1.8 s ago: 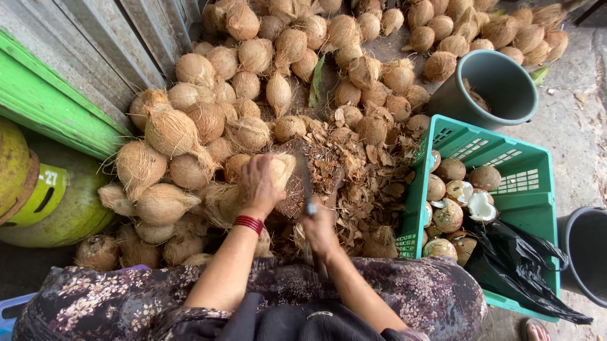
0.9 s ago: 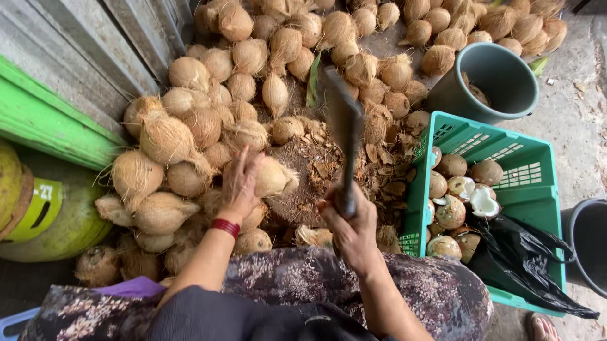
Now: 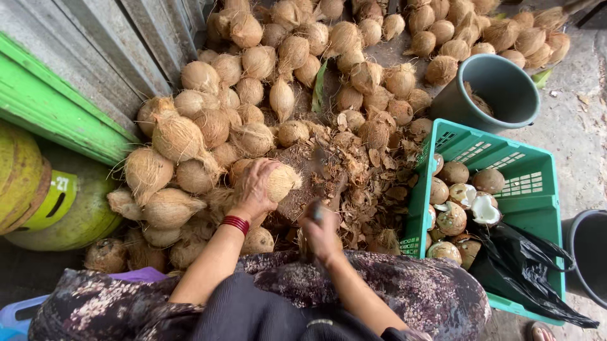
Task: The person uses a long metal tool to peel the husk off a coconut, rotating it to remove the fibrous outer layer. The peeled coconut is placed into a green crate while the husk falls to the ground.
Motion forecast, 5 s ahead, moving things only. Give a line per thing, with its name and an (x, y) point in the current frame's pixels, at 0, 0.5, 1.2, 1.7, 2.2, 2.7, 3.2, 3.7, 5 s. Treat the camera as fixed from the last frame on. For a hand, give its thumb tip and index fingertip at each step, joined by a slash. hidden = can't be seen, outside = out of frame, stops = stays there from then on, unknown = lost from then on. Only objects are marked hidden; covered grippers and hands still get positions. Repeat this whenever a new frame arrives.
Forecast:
tan fibrous coconut: (278, 182) (278, 175) (272, 176) (212, 137) (270, 183) stops
machete with wooden handle: (319, 201) (331, 181) (301, 210) (311, 207) (301, 207) (316, 198) (302, 209) (307, 204) (319, 195)
left hand: (277, 207)/(276, 161) (278, 199)/(276, 156) (286, 189)/(267, 155) (193, 139)/(197, 131) (274, 205)/(262, 161) (271, 207)/(273, 167) (275, 200)/(281, 170) (261, 195)/(275, 162) (277, 205)/(275, 162)
right hand: (304, 217)/(305, 213) (315, 210)/(319, 211) (301, 242)/(303, 241) (321, 234)/(318, 223) (294, 237)/(298, 232) (302, 226)/(308, 229) (301, 233)/(297, 223) (302, 238)/(304, 235) (304, 232)/(312, 233)

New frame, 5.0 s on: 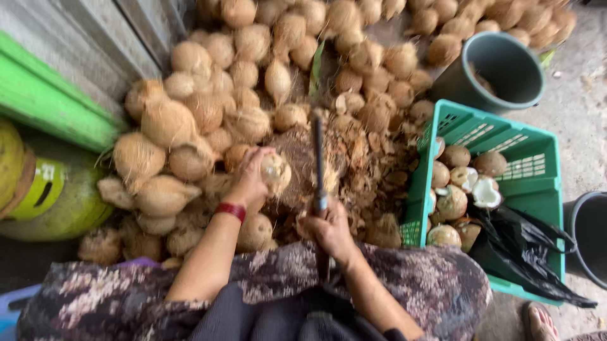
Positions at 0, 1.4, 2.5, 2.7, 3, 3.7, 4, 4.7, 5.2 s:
machete with wooden handle: (320, 185) (314, 199) (299, 200) (299, 199) (312, 192) (295, 186) (306, 197) (324, 181) (295, 199)
left hand: (276, 195)/(274, 151) (281, 191)/(270, 144) (281, 195)/(269, 148) (291, 190)/(275, 151) (284, 189)/(268, 142) (287, 189)/(271, 149) (288, 188)/(270, 150) (282, 191)/(266, 153) (276, 191)/(260, 150)
right hand: (305, 222)/(313, 223) (305, 224)/(307, 217) (295, 228)/(297, 224) (291, 226)/(293, 223) (297, 216)/(299, 213) (291, 222)/(294, 217) (295, 221)/(300, 215) (304, 216)/(310, 215) (290, 230)/(293, 222)

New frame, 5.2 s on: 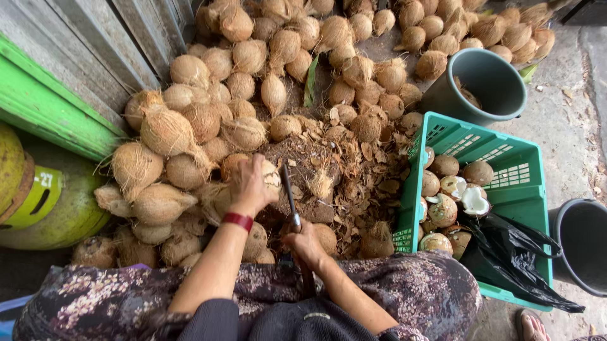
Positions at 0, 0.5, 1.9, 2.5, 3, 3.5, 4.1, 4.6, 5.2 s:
machete with wooden handle: (293, 208) (300, 204) (299, 202) (301, 199) (307, 198) (307, 196) (301, 202) (304, 198) (299, 190)
left hand: (275, 200)/(260, 159) (277, 203)/(273, 161) (276, 199)/(267, 157) (275, 209)/(269, 161) (274, 204)/(270, 156) (272, 207)/(268, 159) (278, 207)/(270, 162) (276, 208)/(271, 164) (269, 210)/(261, 161)
right hand: (288, 239)/(291, 230) (290, 232)/(294, 227) (290, 230)/(296, 221) (299, 232)/(298, 220) (294, 224)/(300, 219) (294, 228)/(301, 222) (294, 231)/(296, 227) (295, 226)/(297, 223) (292, 225)/(297, 224)

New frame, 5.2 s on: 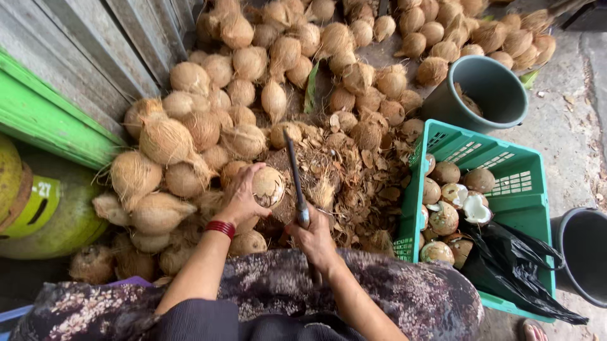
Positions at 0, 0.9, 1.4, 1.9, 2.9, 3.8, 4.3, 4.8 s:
machete with wooden handle: (300, 197) (307, 202) (306, 202) (307, 203) (303, 210) stops
left hand: (270, 217)/(261, 168) (278, 210)/(270, 162) (275, 214)/(273, 165) (287, 202)/(257, 160) (268, 197)/(278, 161) (281, 206)/(275, 160) (287, 196)/(269, 155) (287, 196)/(270, 162)

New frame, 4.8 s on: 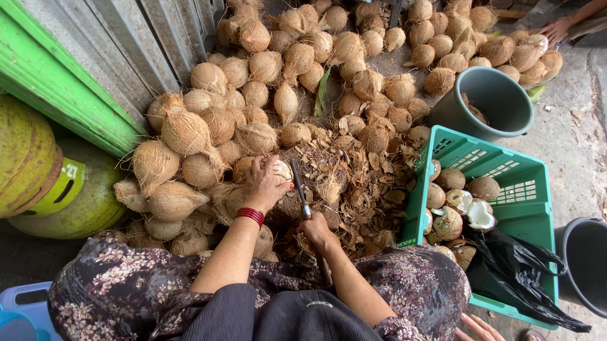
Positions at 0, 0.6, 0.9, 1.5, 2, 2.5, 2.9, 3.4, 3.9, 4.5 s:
machete with wooden handle: (303, 202) (302, 200) (302, 194) (304, 194) (302, 189) (301, 190) (313, 187) (302, 204) (300, 189) (308, 189)
left hand: (290, 188)/(276, 155) (276, 195)/(273, 156) (283, 181)/(274, 155) (277, 180)/(273, 152) (270, 184)/(278, 150) (268, 181)/(284, 156) (270, 183)/(286, 154) (283, 200)/(278, 155) (282, 197)/(278, 149) (282, 195)/(276, 151)
right hand: (300, 227)/(301, 226) (295, 226)/(297, 223) (295, 219)/(298, 215) (301, 215)/(301, 212) (298, 213)/(300, 211) (298, 215)/(300, 210) (299, 213)/(302, 212) (293, 228)/(297, 226) (294, 215)/(299, 211) (298, 213)/(302, 209)

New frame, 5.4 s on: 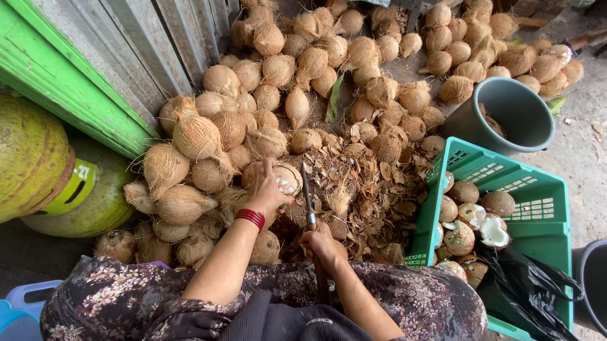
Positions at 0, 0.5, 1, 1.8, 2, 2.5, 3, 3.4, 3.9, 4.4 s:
machete with wooden handle: (309, 208) (314, 209) (310, 210) (327, 192) (311, 201) (316, 202) (321, 193) (310, 208) (316, 210) (308, 214)
left hand: (295, 204)/(275, 159) (292, 206)/(277, 162) (295, 202)/(281, 159) (294, 200)/(284, 159) (293, 201)/(285, 160) (291, 197)/(279, 152) (290, 200)/(273, 158) (293, 206)/(276, 164) (291, 205)/(277, 163) (288, 206)/(268, 171)
right hand: (303, 237)/(306, 233) (303, 235)/(304, 236) (306, 233)/(306, 229) (314, 226)/(319, 222) (302, 229)/(307, 224) (305, 230)/(310, 226) (307, 222)/(312, 223) (298, 238)/(303, 238) (304, 234)/(305, 231) (295, 240)/(300, 235)

